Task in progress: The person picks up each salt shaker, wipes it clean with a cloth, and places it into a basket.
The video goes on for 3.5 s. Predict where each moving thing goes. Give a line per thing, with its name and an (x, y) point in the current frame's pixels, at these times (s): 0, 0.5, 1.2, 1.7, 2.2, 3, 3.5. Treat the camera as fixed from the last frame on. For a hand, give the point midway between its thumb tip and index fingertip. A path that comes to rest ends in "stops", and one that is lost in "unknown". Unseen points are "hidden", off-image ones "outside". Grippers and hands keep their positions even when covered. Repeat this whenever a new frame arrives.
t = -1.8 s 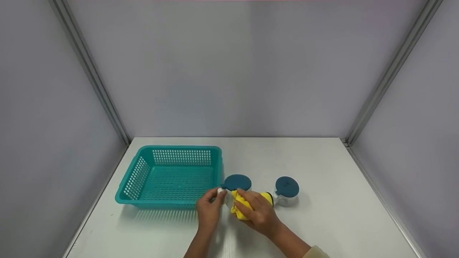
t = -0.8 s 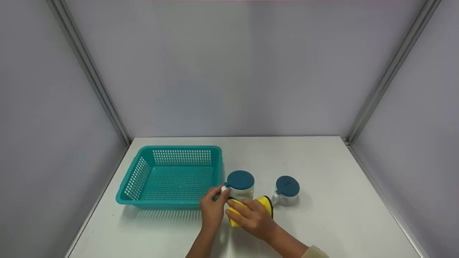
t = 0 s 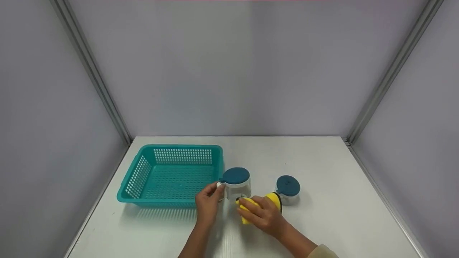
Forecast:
glass shaker jar with blue lid: (237, 183) (238, 184) (244, 183) (240, 181) (229, 175) (205, 170) (192, 164)
left hand: (222, 183) (223, 183) (231, 185) (226, 181) (213, 175) (190, 171) (176, 168)

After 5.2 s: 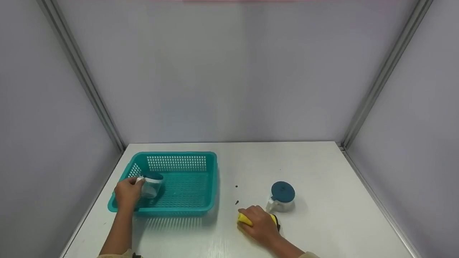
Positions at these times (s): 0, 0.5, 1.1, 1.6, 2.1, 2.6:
left hand: (138, 179) (135, 189) (136, 198) (133, 188) (132, 188) (158, 174)

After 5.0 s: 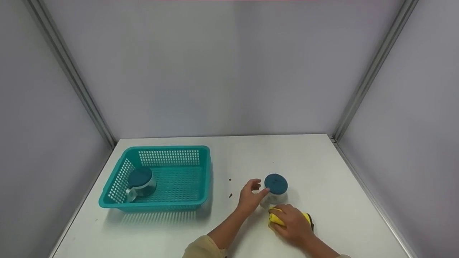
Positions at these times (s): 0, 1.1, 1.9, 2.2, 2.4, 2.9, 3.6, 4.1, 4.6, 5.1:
glass shaker jar with blue lid: (275, 188) (276, 188) (270, 187) (267, 189) (265, 189) (260, 188) (249, 185) (234, 185) stops
yellow cloth with black trim: (288, 220) (289, 220) (289, 220) (289, 220) (289, 220) (289, 220) (277, 210) (257, 201) (250, 200) (245, 200)
left hand: (264, 185) (269, 190) (259, 187) (257, 188) (255, 187) (248, 185) (236, 185) (220, 185) stops
right hand: (268, 218) (268, 217) (268, 217) (268, 217) (268, 217) (266, 217) (271, 191) (258, 181) (250, 183) (241, 193)

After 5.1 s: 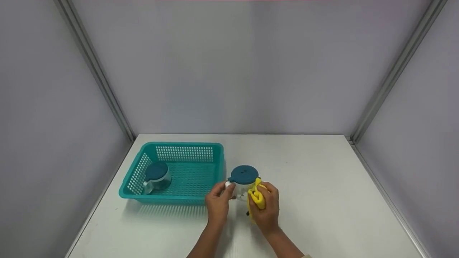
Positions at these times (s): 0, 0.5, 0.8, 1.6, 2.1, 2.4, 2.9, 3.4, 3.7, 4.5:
right hand: (252, 191) (238, 201) (237, 200) (233, 203) (232, 203) (233, 199) (233, 200) (231, 203) (232, 196) (231, 206)

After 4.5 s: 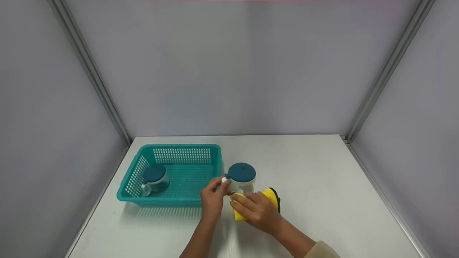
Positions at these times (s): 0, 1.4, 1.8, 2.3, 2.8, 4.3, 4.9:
right hand: (230, 206) (234, 204) (237, 209) (239, 200) stops

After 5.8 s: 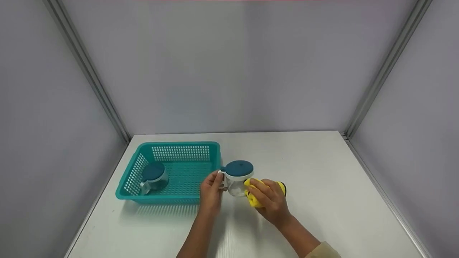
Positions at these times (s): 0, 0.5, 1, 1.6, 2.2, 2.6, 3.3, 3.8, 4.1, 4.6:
yellow cloth with black trim: (263, 192) (252, 200) (254, 192) (251, 194) (249, 198) (256, 195) (254, 201) (259, 195) (258, 198) (256, 205)
right hand: (247, 192) (236, 200) (251, 188) (247, 191) (245, 195) (252, 190) (237, 206) (244, 201) (243, 203) (242, 213)

